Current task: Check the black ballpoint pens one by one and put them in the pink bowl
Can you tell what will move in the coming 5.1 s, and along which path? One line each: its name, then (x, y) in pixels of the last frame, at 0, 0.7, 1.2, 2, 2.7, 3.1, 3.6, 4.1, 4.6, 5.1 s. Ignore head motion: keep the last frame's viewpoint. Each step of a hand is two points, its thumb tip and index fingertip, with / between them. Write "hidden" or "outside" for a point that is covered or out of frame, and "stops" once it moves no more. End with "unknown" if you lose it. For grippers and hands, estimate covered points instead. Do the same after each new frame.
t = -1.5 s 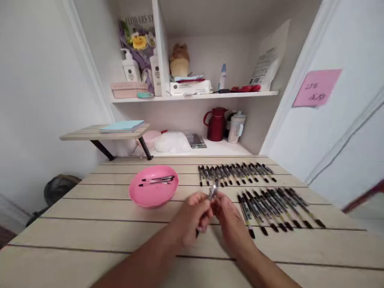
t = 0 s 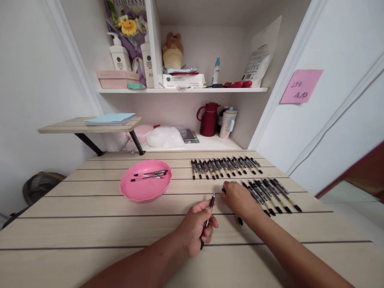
black ballpoint pen: (208, 221) (206, 217) (208, 215) (207, 220) (210, 224) (205, 220) (205, 221) (204, 220) (205, 214) (226, 210)
clear pen cap with black clip: (224, 190) hidden hidden hidden hidden (224, 198) stops
left hand: (214, 210)/(215, 204) (214, 207)/(214, 202) (213, 203)/(213, 202) (215, 204)/(216, 206) (217, 209)/(219, 208) (212, 206)/(215, 201) (212, 206)/(215, 202) (212, 205)/(214, 201) (205, 198)/(207, 200) (209, 195)/(216, 194)
right hand: (224, 193)/(225, 193) (213, 189)/(214, 199) (214, 188)/(209, 196) (216, 190)/(211, 194) (222, 185)/(220, 185) (236, 199)/(233, 196) (232, 208)/(234, 214) (236, 205)/(239, 210) (215, 234)/(211, 231) (236, 228)/(231, 227)

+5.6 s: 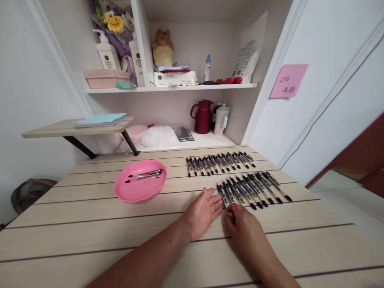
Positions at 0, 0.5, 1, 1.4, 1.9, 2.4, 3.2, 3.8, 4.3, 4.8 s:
black ballpoint pen: hidden (149, 174) (149, 175) (166, 177) (197, 216) (196, 223) (193, 221) stops
clear pen cap with black clip: hidden hidden (156, 173) (179, 167) (203, 196) (217, 182) (213, 188) hidden hidden hidden
left hand: (203, 188)/(215, 189) (189, 179)/(190, 169) (143, 181)/(147, 183) (172, 182)/(174, 180) (204, 211)/(206, 205) (203, 212)/(207, 207) (200, 209)/(203, 203) stops
right hand: (232, 217)/(228, 218) (219, 231)/(218, 239) (209, 237)/(207, 243) (202, 211)/(200, 215) (204, 189)/(198, 192) (219, 173)/(217, 175) (214, 191)/(214, 190) (199, 187)/(202, 197) (198, 188)/(197, 196) (200, 188)/(198, 196)

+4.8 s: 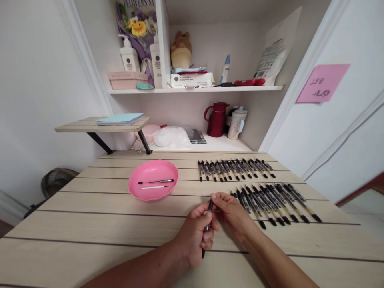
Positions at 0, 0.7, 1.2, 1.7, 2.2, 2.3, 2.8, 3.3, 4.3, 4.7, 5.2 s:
black ballpoint pen: (207, 226) (209, 226) (207, 229) (207, 229) (205, 229) (205, 229) (215, 224) (236, 217) (233, 226) stops
black ballpoint pen: (156, 182) (156, 182) (156, 182) (156, 182) (156, 182) (156, 182) (156, 182) (156, 182) (162, 186) (171, 168) (237, 234)
clear pen cap with black clip: (167, 181) (167, 181) (167, 181) (167, 181) (167, 181) (167, 181) (167, 181) (167, 181) (168, 183) (179, 162) (234, 196)
left hand: (215, 213)/(215, 210) (217, 214)/(216, 209) (215, 214)/(216, 207) (215, 215)/(217, 208) (215, 216)/(218, 208) (216, 215)/(217, 208) (215, 207)/(215, 207) (228, 202)/(226, 197) (166, 179)/(168, 178) (172, 171)/(172, 169) (229, 211)/(227, 217)
right hand: (214, 194)/(212, 202) (212, 193)/(211, 197) (235, 194)/(234, 194) (240, 219)/(245, 230) (236, 216)/(242, 225) (237, 216)/(243, 224) (220, 241)/(223, 244) (236, 232)/(232, 232) (252, 254)/(248, 252) (249, 248)/(247, 249) (223, 196)/(232, 212)

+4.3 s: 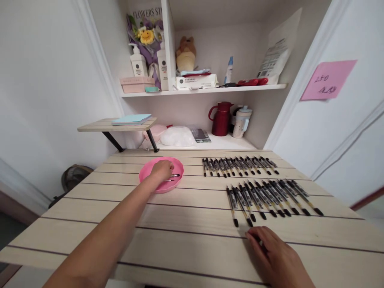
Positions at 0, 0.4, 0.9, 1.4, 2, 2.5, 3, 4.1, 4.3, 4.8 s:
black ballpoint pen: (170, 177) (177, 160) (222, 206) (214, 200) (211, 206) (203, 201) (205, 204) (207, 207) stops
clear pen cap with black clip: (175, 176) (184, 157) (232, 185) (222, 178) (226, 181) (224, 188) (220, 189) (223, 196) stops
left hand: (173, 173)/(175, 173) (178, 165)/(178, 164) (228, 198)/(227, 203) (220, 195)/(220, 196) (217, 198)/(219, 199) (209, 190)/(210, 191) (212, 194)/(213, 194) (215, 196)/(214, 197) (217, 197)/(216, 199) (217, 198)/(217, 201)
right hand: (251, 239)/(248, 238) (247, 232)/(246, 235) (224, 186)/(232, 200) (216, 181)/(217, 190) (230, 174)/(224, 174) (227, 191)/(220, 184) (223, 193)/(219, 191) (221, 187)/(221, 189) (219, 178)/(219, 187) (217, 181)/(219, 191)

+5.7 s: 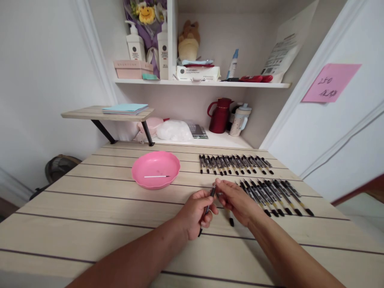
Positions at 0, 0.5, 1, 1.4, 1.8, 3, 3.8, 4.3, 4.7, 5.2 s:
black ballpoint pen: (207, 209) (206, 207) (205, 208) (204, 208) (204, 208) (208, 203) (213, 201) stops
left hand: (216, 198)/(214, 200) (214, 197)/(213, 198) (212, 197)/(212, 198) (212, 196)/(211, 197) (211, 196)/(211, 196) (213, 197)/(212, 191) (218, 193)/(213, 186) (217, 193)/(214, 185) (218, 192)/(215, 186) (227, 226)/(217, 197)
right hand: (216, 182)/(218, 191) (213, 181)/(215, 190) (225, 180)/(228, 179) (230, 204)/(225, 206) (228, 203)/(227, 206) (255, 229)/(253, 235) (249, 223)/(246, 222) (245, 222)/(244, 224) (250, 219)/(250, 224) (248, 227)/(248, 225)

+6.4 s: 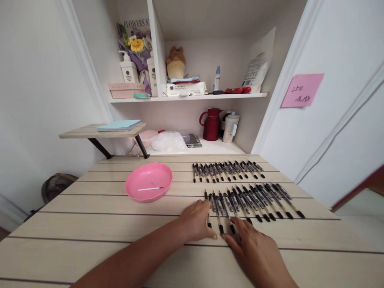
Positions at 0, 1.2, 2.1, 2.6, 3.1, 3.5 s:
left hand: (218, 243)/(213, 212) (143, 199)/(144, 195) (136, 207)/(137, 206) (142, 210)/(145, 198) (144, 211)/(150, 205) (192, 214)/(199, 211)
right hand: (230, 233)/(232, 224) (245, 251)/(246, 241) (252, 248)/(248, 247) (256, 247)/(249, 246) (257, 250)/(250, 246) (264, 237)/(258, 238)

